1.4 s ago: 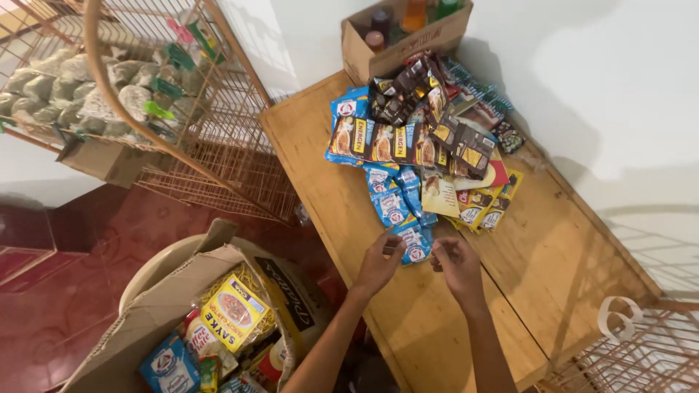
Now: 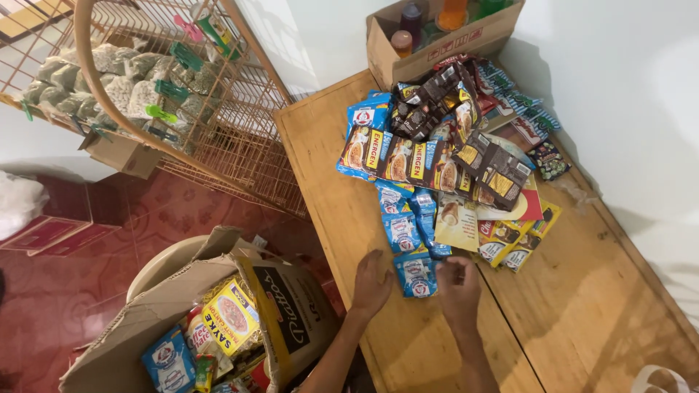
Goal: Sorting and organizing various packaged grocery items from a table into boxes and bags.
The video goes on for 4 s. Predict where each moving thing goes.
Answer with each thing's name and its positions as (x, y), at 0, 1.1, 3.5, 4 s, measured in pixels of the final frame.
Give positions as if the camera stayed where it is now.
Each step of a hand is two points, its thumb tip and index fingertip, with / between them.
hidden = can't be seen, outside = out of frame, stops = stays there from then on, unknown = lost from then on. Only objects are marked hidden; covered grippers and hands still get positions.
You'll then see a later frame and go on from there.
cream and blue snack bag: (513, 152) (503, 150) (498, 141) (498, 141)
dark brown sachet strip: (493, 171) (509, 191) (495, 191) (495, 191)
left hand: (390, 272)/(380, 251) (386, 279)/(379, 253) (616, 270)/(621, 266) (537, 176)/(548, 166)
right hand: (438, 266)/(448, 262) (485, 175)/(496, 167) (532, 165)/(558, 152) (531, 157)/(561, 157)

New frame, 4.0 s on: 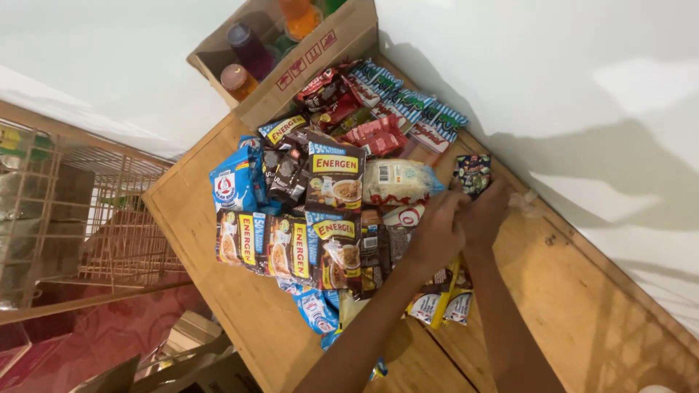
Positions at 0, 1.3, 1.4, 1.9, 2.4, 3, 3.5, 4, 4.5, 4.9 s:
small dark patterned packet: (473, 176) (401, 286) (379, 312) outside outside outside outside outside outside hidden
left hand: (458, 219)/(467, 204) (389, 311)/(372, 281) (345, 343)/(338, 322) outside outside outside outside outside outside outside
right hand: (453, 184)/(487, 174) (418, 292)/(438, 276) (382, 319)/(407, 293) outside outside outside outside outside outside outside

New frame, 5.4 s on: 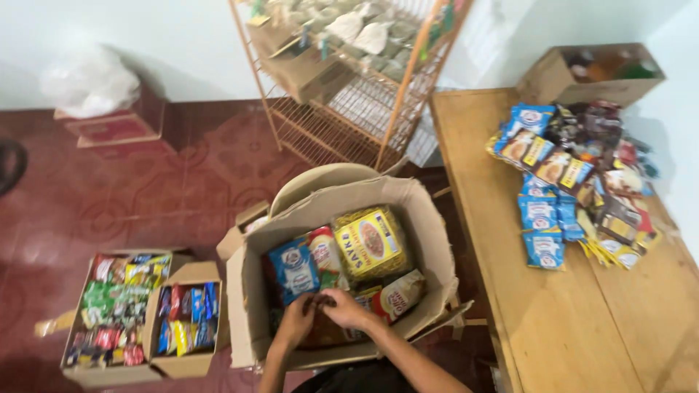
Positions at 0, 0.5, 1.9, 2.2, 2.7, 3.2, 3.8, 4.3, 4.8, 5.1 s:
cream and blue snack bag: (623, 181) (623, 181) (623, 181) (623, 181) (623, 181) (623, 181) (646, 205) (653, 212) (665, 202) (657, 205)
left hand: (315, 302)/(316, 296) (344, 292)/(345, 286) (536, 273)/(540, 272) (576, 263)/(576, 263) (647, 227)/(647, 223) (632, 221)/(638, 215) (609, 217)/(632, 199) (618, 217)/(641, 200) (651, 210)/(644, 195) (644, 203)/(628, 203)
right hand: (322, 307)/(314, 302) (352, 300)/(344, 293) (532, 278)/(526, 276) (566, 269)/(559, 264) (636, 240)/(641, 234) (614, 224)/(609, 223) (621, 227)/(621, 223) (617, 228)/(618, 220) (641, 226)/(628, 219) (645, 222)/(632, 216)

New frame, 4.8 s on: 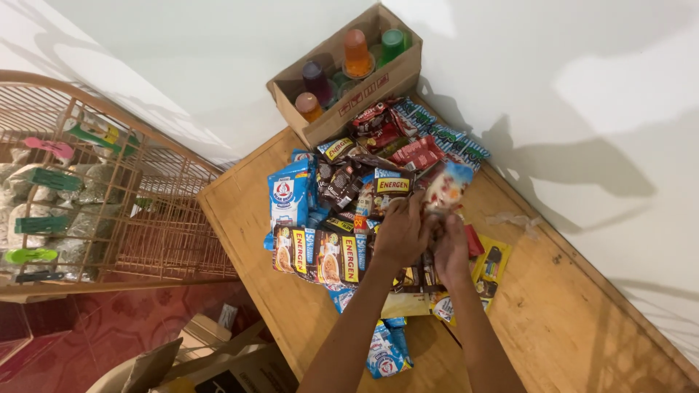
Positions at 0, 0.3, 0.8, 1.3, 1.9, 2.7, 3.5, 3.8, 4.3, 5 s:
cream and blue snack bag: (446, 193) (440, 201) (442, 202) (442, 208) (443, 226) (450, 216) (207, 375) outside outside outside
left hand: (431, 216)/(422, 195) (423, 208)/(419, 207) (440, 221)/(422, 196) (439, 227)/(429, 201) (444, 229)/(438, 196) (454, 244)/(438, 192) (200, 387)/(214, 353) outside outside outside
right hand: (452, 219)/(441, 212) (448, 219)/(441, 208) (446, 223)/(443, 211) (456, 220)/(441, 211) (458, 218)/(450, 220) (476, 209)/(460, 209) (249, 335)/(241, 307) outside/(147, 380) outside outside

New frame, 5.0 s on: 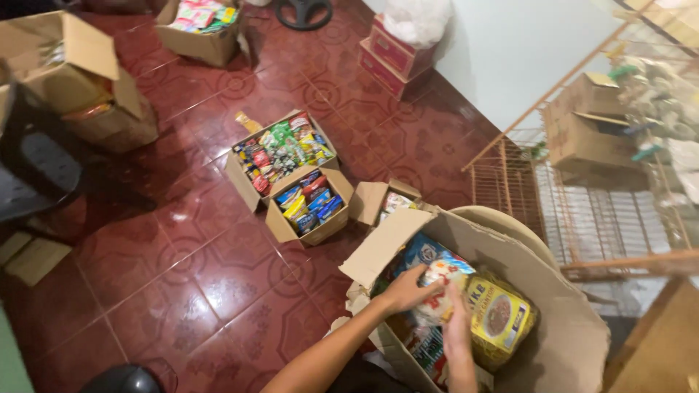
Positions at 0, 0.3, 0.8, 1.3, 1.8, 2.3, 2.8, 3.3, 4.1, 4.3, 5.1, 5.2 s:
cream and blue snack bag: (440, 288) (435, 281) (428, 285) (410, 288) (406, 300) (403, 298) stops
left hand: (442, 285)/(430, 272) (430, 279)/(419, 265) (425, 282)/(410, 258) (408, 287)/(398, 261) (404, 284)/(394, 258) (412, 288)/(408, 267) (467, 286)/(468, 282) (590, 336)/(592, 334) outside outside outside outside
right hand: (457, 286)/(449, 278) (440, 290)/(436, 283) (430, 294)/(435, 284) (411, 299)/(415, 285) (405, 305)/(408, 289) (413, 303)/(410, 289) (467, 303)/(468, 289) (606, 365)/(609, 350) outside outside outside outside

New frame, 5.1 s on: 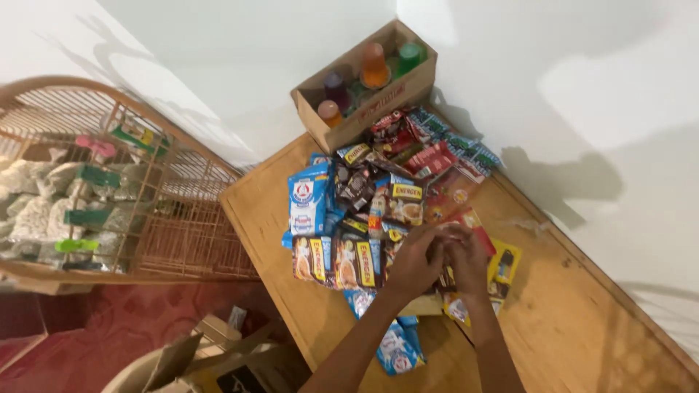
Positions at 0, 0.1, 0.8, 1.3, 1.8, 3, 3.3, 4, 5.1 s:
red coffee sachet: (431, 159) (431, 159) (441, 166) (452, 191) (381, 279) outside outside outside outside
left hand: (442, 248)/(443, 236) (440, 226)/(440, 213) (426, 206)/(428, 197) (425, 214)/(424, 209) (372, 293)/(372, 274) outside outside outside outside
right hand: (450, 242)/(450, 229) (444, 227)/(446, 215) (433, 175)/(448, 178) (452, 201)/(488, 192) (398, 292)/(408, 265) outside outside outside outside

